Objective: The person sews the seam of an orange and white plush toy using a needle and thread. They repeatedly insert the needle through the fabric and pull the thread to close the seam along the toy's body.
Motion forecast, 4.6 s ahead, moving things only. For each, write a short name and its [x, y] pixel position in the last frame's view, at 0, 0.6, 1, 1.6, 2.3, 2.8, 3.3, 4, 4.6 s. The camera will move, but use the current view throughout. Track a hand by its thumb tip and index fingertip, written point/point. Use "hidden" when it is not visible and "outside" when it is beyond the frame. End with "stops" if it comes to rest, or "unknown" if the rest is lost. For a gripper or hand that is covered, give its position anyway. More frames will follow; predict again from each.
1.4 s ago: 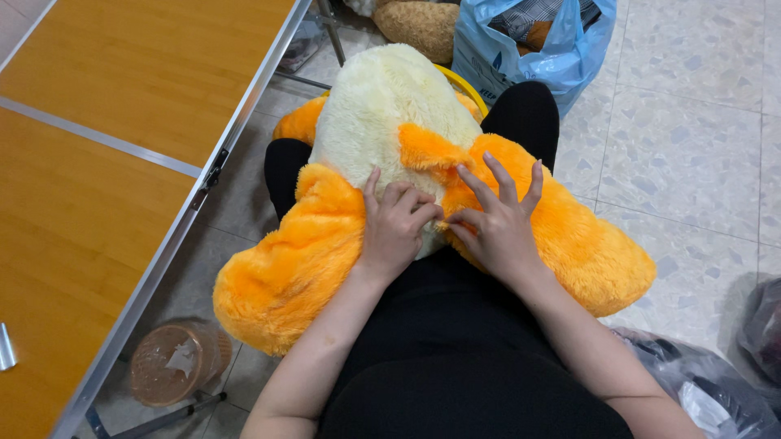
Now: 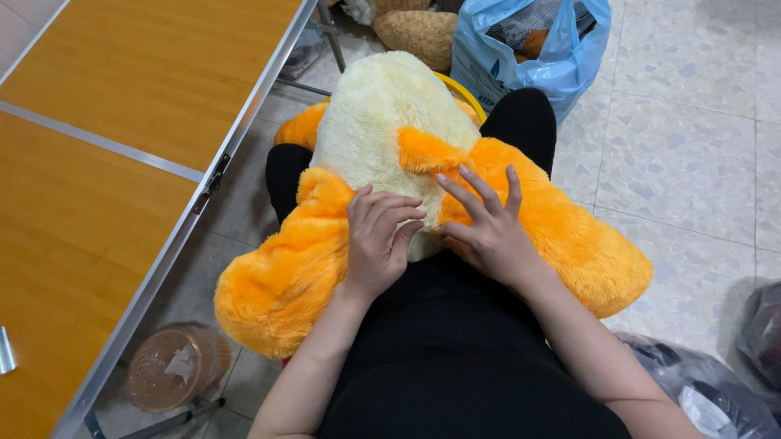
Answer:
sewing needle with thread: [428, 224] [443, 246] [434, 263] [317, 184] [381, 180] [434, 226] [435, 228] stops
left hand: [420, 221]/[420, 215] [433, 258]/[442, 241] [423, 266]/[431, 263] [304, 196]/[314, 185] [368, 190]/[373, 183] [423, 222]/[427, 220] [422, 235]/[432, 230] [431, 240]/[431, 235] [430, 237]/[429, 233]
right hand: [446, 242]/[448, 234] [452, 264]/[447, 260] [444, 270]/[440, 240] [453, 273]/[440, 266] [464, 255]/[474, 241] [455, 248]/[468, 234] [453, 234]/[463, 223] [454, 238]/[464, 232] [453, 237]/[463, 230]

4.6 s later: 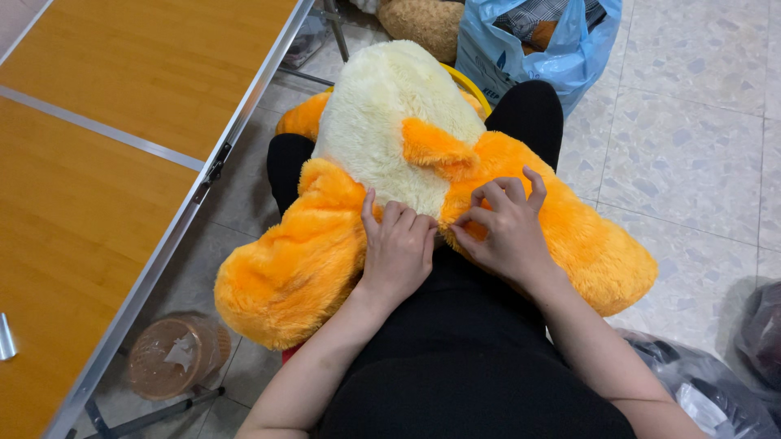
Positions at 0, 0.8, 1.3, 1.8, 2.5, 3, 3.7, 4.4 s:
sewing needle with thread: [438, 226] [443, 224] [445, 219] [460, 195] [332, 106] [329, 115] [436, 176] [456, 208]
left hand: [432, 231]/[431, 227] [437, 226]/[435, 224] [439, 223]/[435, 219] [454, 202]/[458, 194] [321, 124]/[333, 107] [317, 133]/[328, 117] [424, 182]/[430, 172] [446, 213]/[453, 213]
right hand: [455, 231]/[466, 224] [456, 223]/[469, 216] [454, 212]/[462, 207] [470, 192]/[469, 186] [468, 223]/[457, 223] [475, 236]/[476, 206] [476, 198]/[466, 188] [473, 202]/[480, 186]

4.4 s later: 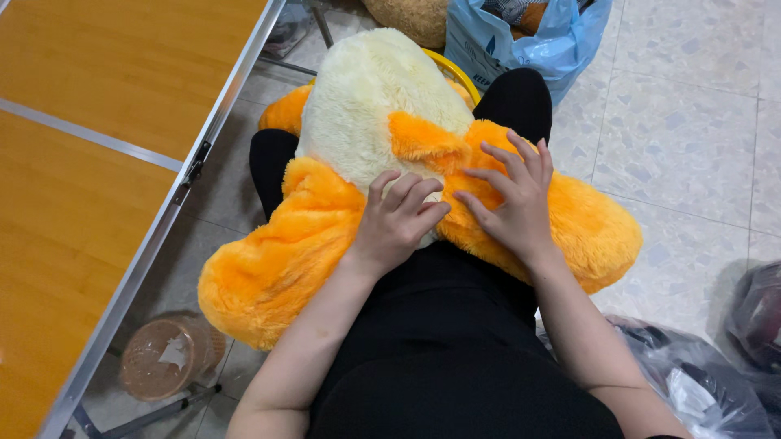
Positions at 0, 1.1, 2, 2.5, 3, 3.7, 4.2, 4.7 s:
sewing needle with thread: [445, 202] [446, 199] [444, 199] [446, 204] [443, 196] [445, 205] [450, 210] [450, 229]
left hand: [435, 207]/[443, 207] [435, 212]/[442, 207] [434, 203]/[433, 208] [435, 211]/[441, 215] [432, 202]/[432, 206] [434, 209]/[437, 215] [433, 224]/[447, 215] [441, 239]/[457, 223]
right hand: [463, 195]/[470, 178] [470, 180]/[480, 176] [467, 181]/[477, 178] [466, 183]/[476, 179] [467, 183]/[477, 179] [465, 184]/[475, 179] [458, 253]/[466, 226] [466, 235]/[471, 218]

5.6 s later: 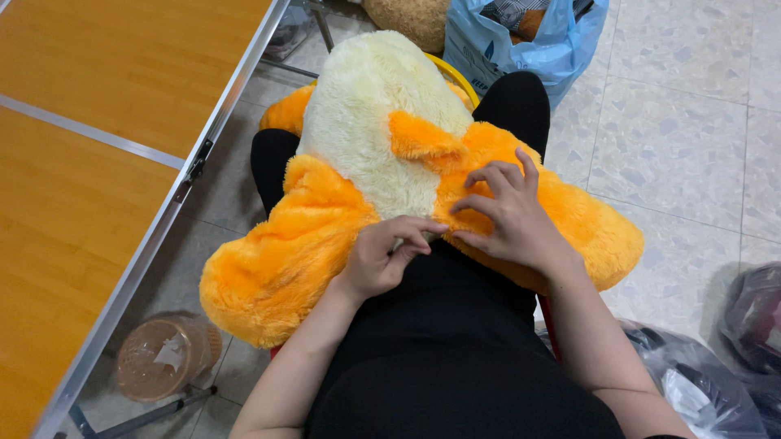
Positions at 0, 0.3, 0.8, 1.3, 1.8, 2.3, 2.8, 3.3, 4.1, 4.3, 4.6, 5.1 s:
orange and white plush toy: [398, 168] [398, 168] [399, 167] [398, 167] [399, 166] [398, 167] [399, 170] [398, 167] [402, 149] [400, 145] [396, 153] [395, 151]
sewing needle with thread: [427, 248] [409, 225] [409, 210] [433, 211] [450, 225] [401, 220] [355, 186] [380, 175] [432, 144] [426, 136] [427, 160] [433, 175]
left hand: [423, 243]/[424, 241] [399, 222]/[399, 223] [406, 207]/[399, 204] [430, 214]/[423, 204] [439, 233]/[443, 233] [392, 217]/[390, 216] [352, 191]/[346, 189] [364, 177]/[366, 170] [429, 143]/[429, 142] [426, 137]/[424, 137] [418, 164]/[421, 159] [418, 181]/[430, 173]
right hand: [458, 234]/[457, 213] [448, 249]/[439, 233] [457, 248]/[460, 239] [467, 219]/[469, 214] [469, 190]/[472, 180] [476, 236]/[432, 224] [468, 273]/[467, 270] [477, 239]/[471, 217] [476, 183]/[478, 168] [444, 207]/[464, 170] [457, 211]/[470, 170] [440, 210]/[467, 166]

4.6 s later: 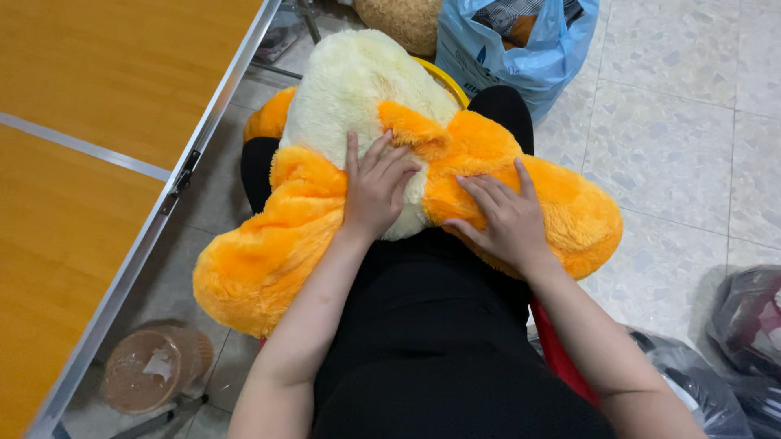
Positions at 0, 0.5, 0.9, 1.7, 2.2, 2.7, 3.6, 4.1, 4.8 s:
sewing needle with thread: [420, 168] [425, 184] [426, 199] [428, 220] [427, 216] [424, 210] [426, 206] stops
left hand: [411, 172]/[414, 167] [410, 189]/[422, 182] [420, 202]/[420, 198] [419, 227]/[424, 225] [420, 222]/[422, 218] [417, 216]/[418, 211] [422, 213]/[419, 212] stops
right hand: [450, 220]/[462, 178] [432, 218]/[460, 174] [443, 212]/[465, 198] [443, 213]/[446, 206] [437, 212]/[445, 208] [439, 214]/[444, 210] [439, 203]/[448, 199] stops

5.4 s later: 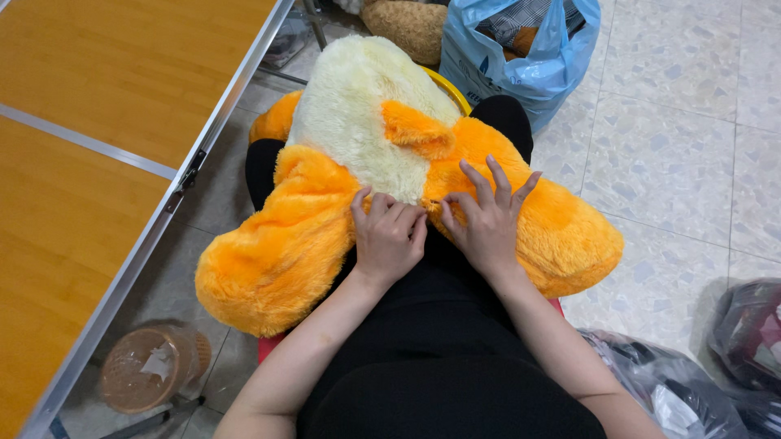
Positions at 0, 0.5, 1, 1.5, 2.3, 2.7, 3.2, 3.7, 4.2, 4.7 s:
sewing needle with thread: [427, 211] [429, 209] [432, 209] [427, 207] [420, 209] [418, 209] [423, 211] [426, 208] [338, 164] [436, 225]
left hand: [422, 216]/[420, 215] [423, 213]/[420, 211] [426, 209]/[423, 203] [423, 209]/[422, 206] [419, 217]/[416, 201] [413, 216]/[413, 203] [428, 219]/[417, 193] [423, 214]/[426, 202] [337, 172]/[338, 165] [425, 228]/[428, 222]
right hand: [444, 206]/[454, 203] [443, 206]/[451, 204] [439, 214]/[446, 210] [434, 208]/[438, 203] [442, 209]/[448, 203] [427, 202]/[434, 197] [431, 210]/[438, 206] [423, 224]/[429, 201] [430, 225]/[425, 215] [457, 229]/[451, 227]

